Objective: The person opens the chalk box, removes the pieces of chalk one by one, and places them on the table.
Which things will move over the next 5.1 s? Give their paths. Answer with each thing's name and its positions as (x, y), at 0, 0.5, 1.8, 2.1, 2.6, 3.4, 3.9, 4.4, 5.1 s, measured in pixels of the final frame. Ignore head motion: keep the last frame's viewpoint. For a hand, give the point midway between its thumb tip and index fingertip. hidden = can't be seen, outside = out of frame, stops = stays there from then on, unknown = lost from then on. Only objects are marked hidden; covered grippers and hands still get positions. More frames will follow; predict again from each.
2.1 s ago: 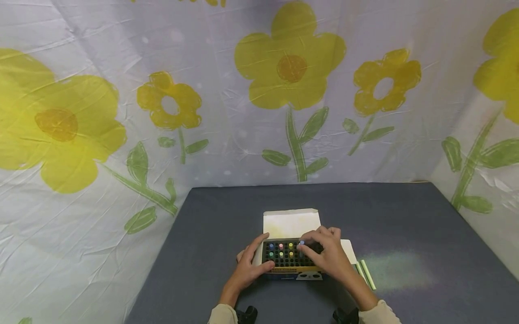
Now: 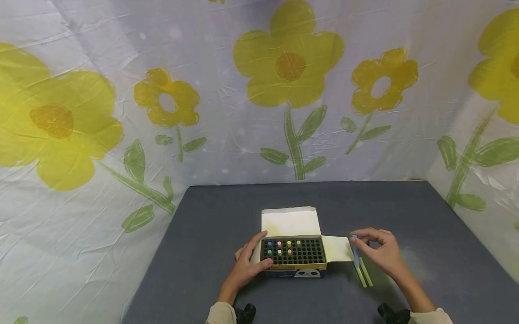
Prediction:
light blue chalk stick: (355, 252) (371, 262) (371, 272) stops
right hand: (347, 238) (360, 246) (356, 258) (357, 258) (352, 240) (314, 234) (296, 238) (293, 243) (293, 243)

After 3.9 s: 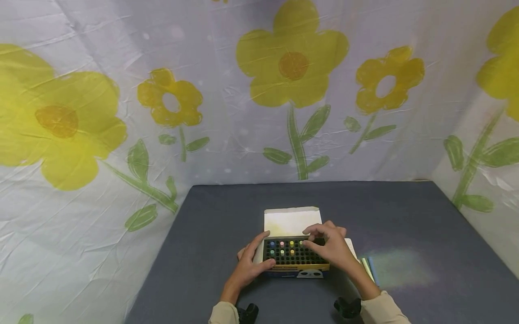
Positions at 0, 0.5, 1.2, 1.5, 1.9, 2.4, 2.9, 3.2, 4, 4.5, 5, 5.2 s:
light green chalk stick: (302, 243) (302, 242) (301, 243) (301, 241) (300, 239) (303, 238) (307, 240) (312, 241) (345, 246) (366, 251) (378, 258) (381, 262)
right hand: (299, 238) (296, 243) (296, 244) (295, 243) (294, 239) (297, 231) (301, 230) (306, 229) (338, 234) (358, 238) (370, 244) (372, 246)

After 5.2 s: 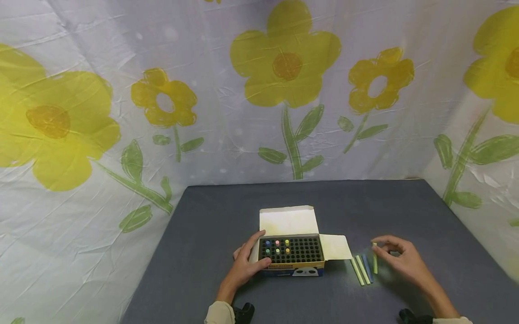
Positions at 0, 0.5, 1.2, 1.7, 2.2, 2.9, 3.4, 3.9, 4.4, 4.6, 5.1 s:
right hand: (366, 243) (368, 251) (363, 253) (362, 255) (363, 253) (352, 237) (327, 235) (302, 242) (287, 250) (284, 251) (281, 253)

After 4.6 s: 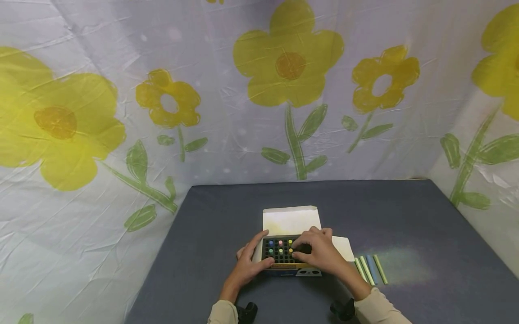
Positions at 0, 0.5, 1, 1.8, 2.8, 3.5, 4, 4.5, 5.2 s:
orange-yellow chalk stick: (290, 250) (291, 251) (291, 251) (290, 247) (298, 243) (319, 246) (340, 250) (359, 253) (381, 257)
right hand: (287, 251) (284, 253) (284, 253) (284, 247) (293, 235) (313, 235) (334, 238) (352, 241) (370, 243)

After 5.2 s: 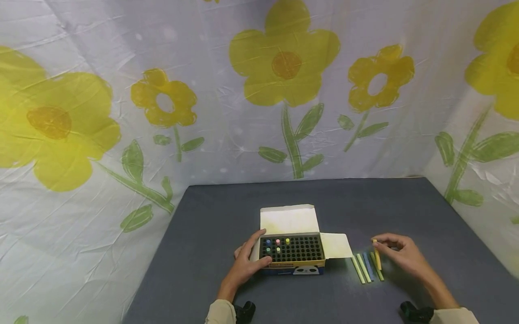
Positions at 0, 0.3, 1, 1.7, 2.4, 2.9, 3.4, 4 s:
orange-yellow chalk stick: (377, 255) (383, 262) stops
right hand: (366, 241) (371, 247) (370, 251) (368, 252) (366, 244) (351, 235) (323, 235) (297, 239)

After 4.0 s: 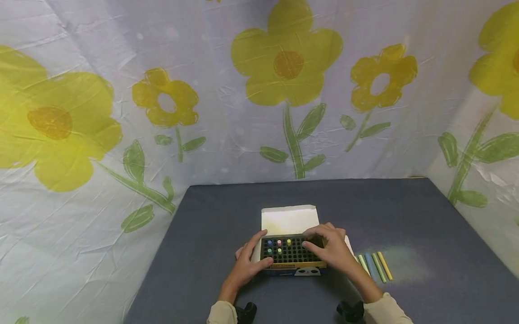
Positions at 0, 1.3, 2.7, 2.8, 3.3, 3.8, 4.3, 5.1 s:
bright yellow chalk stick: (289, 242) (289, 241) (289, 238) (289, 237) (291, 236) (298, 235) (313, 235) (338, 239)
right hand: (298, 240) (284, 241) (283, 239) (283, 238) (286, 233) (295, 228) (308, 225) (331, 227)

